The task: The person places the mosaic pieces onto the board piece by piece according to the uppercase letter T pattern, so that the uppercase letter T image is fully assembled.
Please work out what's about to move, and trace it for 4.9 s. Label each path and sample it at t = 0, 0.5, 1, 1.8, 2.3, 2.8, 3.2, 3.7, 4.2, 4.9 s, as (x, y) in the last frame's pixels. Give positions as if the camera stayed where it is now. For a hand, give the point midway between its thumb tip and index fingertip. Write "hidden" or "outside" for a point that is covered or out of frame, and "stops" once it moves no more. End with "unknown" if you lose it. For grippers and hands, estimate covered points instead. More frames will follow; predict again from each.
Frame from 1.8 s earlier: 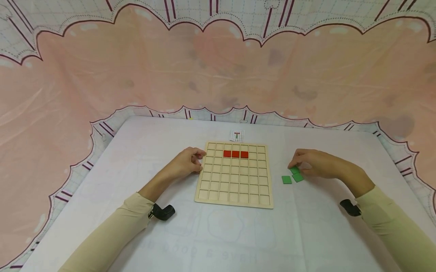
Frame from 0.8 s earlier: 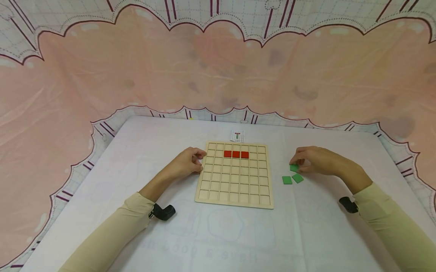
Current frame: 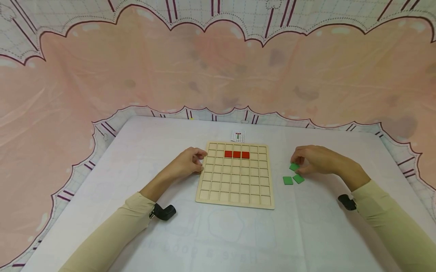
green square tile: (294, 167) (291, 165) (283, 162) (268, 158) (261, 158) (254, 158) (249, 159) (244, 160) (238, 161) (236, 161)
right hand: (290, 170) (287, 167) (279, 163) (264, 160) (256, 161) (250, 161) (245, 161) (239, 163) (234, 162) (238, 161)

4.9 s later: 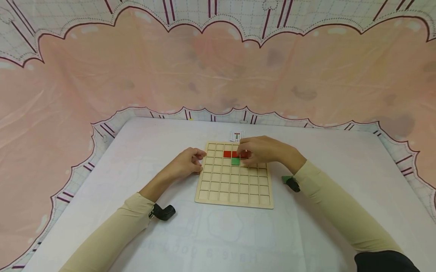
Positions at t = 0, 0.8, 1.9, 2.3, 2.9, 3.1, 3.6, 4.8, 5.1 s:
green square tile: (285, 179) (285, 179) (287, 180) (286, 178) (284, 178) (283, 177) (278, 174) (250, 166) (244, 167)
right hand: (237, 161) (263, 166) (282, 182) (281, 182) (281, 181) (280, 180) (275, 175) (246, 169) (239, 169)

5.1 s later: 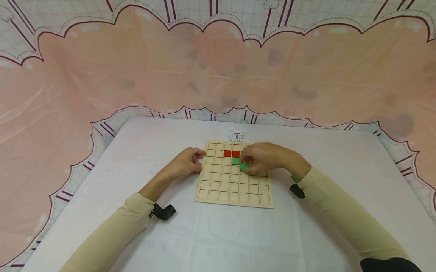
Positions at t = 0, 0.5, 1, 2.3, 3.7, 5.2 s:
green square tile: (244, 166) (237, 168) stops
green square tile: (293, 178) (293, 178) (293, 178) (293, 178) (296, 177) (282, 171)
right hand: (240, 168) (233, 169) (231, 171) (272, 172) (292, 179) (278, 173)

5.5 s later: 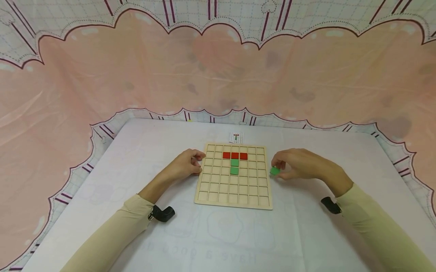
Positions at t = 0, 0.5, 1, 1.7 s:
green square tile: (275, 171) (263, 171) (250, 172) (238, 175)
right hand: (271, 173) (258, 173) (245, 173) (233, 176)

